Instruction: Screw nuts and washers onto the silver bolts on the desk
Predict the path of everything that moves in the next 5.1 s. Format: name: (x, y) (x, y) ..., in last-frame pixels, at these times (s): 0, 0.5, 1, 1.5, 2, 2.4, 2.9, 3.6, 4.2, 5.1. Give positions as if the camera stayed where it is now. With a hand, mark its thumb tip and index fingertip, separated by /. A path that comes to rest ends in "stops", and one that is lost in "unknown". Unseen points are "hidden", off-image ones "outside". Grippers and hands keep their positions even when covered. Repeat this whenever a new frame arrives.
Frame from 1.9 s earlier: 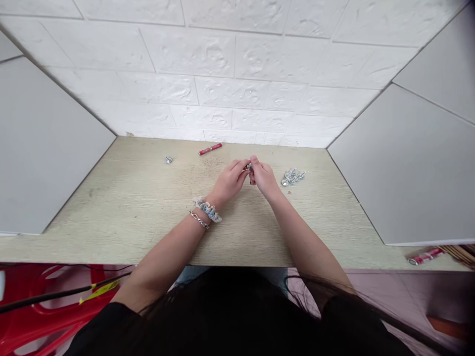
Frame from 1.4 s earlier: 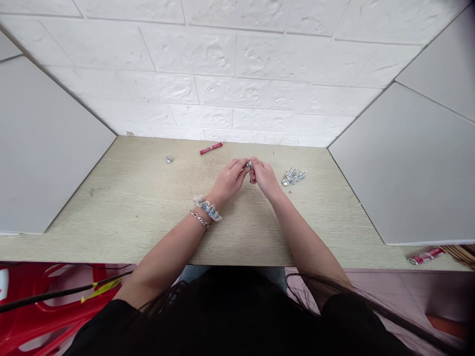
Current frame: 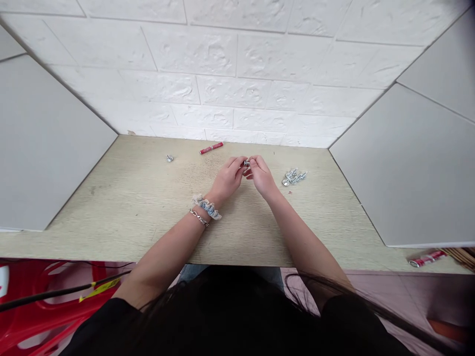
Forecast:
right hand: (249, 157)/(248, 164) (255, 153)/(251, 171) (251, 160)/(253, 157) (250, 157)/(253, 171) (258, 153)/(251, 169) (249, 157)/(251, 172) (252, 152)/(253, 172) (261, 149)/(250, 168) (249, 156)/(248, 165) (257, 151)/(251, 174)

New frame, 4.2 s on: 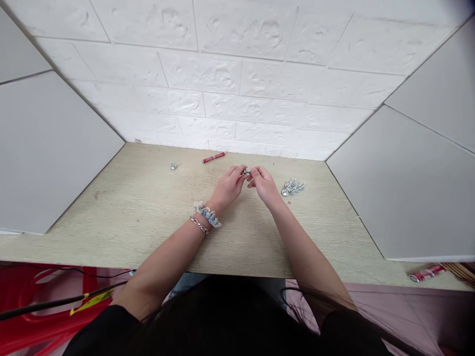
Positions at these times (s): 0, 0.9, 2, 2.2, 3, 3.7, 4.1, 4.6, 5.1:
left hand: (246, 176)/(248, 168) (250, 181)/(255, 174) (245, 174)/(246, 168) (246, 176)/(248, 169) (244, 175)/(246, 168) (248, 174)/(250, 174) (243, 175)/(246, 185) (246, 175)/(246, 179) (249, 176)/(249, 183)
right hand: (251, 167)/(250, 175) (259, 162)/(252, 183) (249, 175)/(250, 169) (249, 174)/(253, 166) (249, 171)/(250, 170) (253, 174)/(251, 172) (253, 179)/(246, 177) stops

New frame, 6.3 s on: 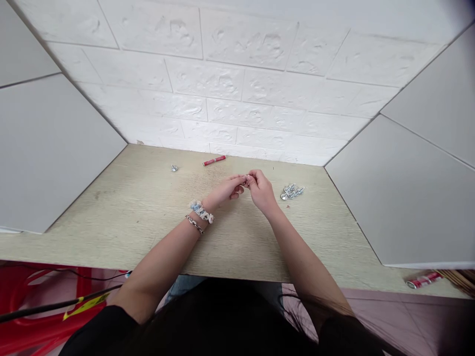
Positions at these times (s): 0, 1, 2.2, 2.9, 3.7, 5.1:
silver bolt: (246, 181) (249, 184) (232, 170) (235, 170) (241, 178) (223, 168)
silver nut: hidden (253, 183) hidden (243, 187) stops
small silver washer: hidden hidden hidden hidden (244, 179) (249, 187)
left hand: (248, 178)/(249, 183) (250, 186)/(252, 186) (231, 168)/(233, 168) (231, 167)/(237, 168) (243, 173)/(243, 185) (221, 165)/(225, 166)
right hand: (249, 176)/(246, 177) (256, 170)/(252, 188) (243, 187)/(239, 188) (244, 182)/(242, 176) (242, 181)/(241, 176) (252, 188)/(248, 188)

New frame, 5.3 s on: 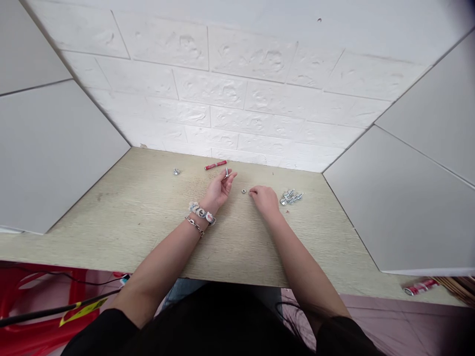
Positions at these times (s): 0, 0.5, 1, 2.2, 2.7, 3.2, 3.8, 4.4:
silver bolt: (226, 173) (227, 174) (227, 175) (228, 174) (232, 176) (236, 183) stops
silver nut: (243, 191) (243, 191) (243, 191) (245, 187) (243, 180) stops
small silver washer: (249, 192) (251, 191) (254, 188) (256, 179) stops
left hand: (225, 170)/(231, 171) (226, 172)/(231, 171) (227, 173)/(232, 172) (226, 171)/(231, 172) (236, 177)/(235, 180) (238, 186)/(237, 190) (232, 183)/(235, 179) (233, 183)/(230, 169)
right hand: (252, 193)/(249, 194) (254, 192)/(251, 195) (258, 195)/(254, 195) (243, 190)/(243, 191) (244, 188)/(244, 182) (244, 189)/(243, 185) (237, 194)/(234, 193) (263, 187)/(261, 183)

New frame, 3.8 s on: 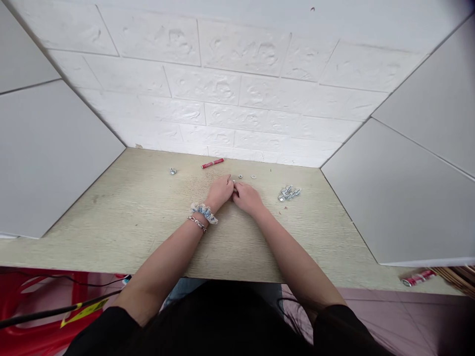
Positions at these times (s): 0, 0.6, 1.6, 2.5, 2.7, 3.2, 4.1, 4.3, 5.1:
left hand: (230, 181)/(233, 177) (231, 181)/(227, 167) (229, 174)/(226, 158) (246, 181)/(248, 173) stops
right hand: (235, 192)/(232, 191) (261, 184)/(259, 180) (283, 195)/(280, 193) (251, 174)/(251, 174) (253, 171)/(248, 180) (252, 172)/(246, 184) (248, 176)/(247, 179) (246, 179)/(247, 177) (252, 173)/(246, 183)

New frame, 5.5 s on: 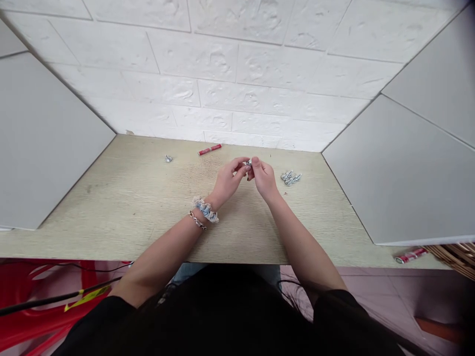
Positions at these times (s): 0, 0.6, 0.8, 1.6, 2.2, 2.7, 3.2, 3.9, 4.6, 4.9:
right hand: (254, 156)/(249, 173) (250, 160)/(250, 164) (255, 156)/(252, 163) (251, 160)/(248, 166) (256, 155)/(252, 163) (247, 160)/(246, 163) (247, 159)/(244, 171) (247, 158)/(244, 171) (245, 160)/(246, 165) (252, 155)/(248, 168)

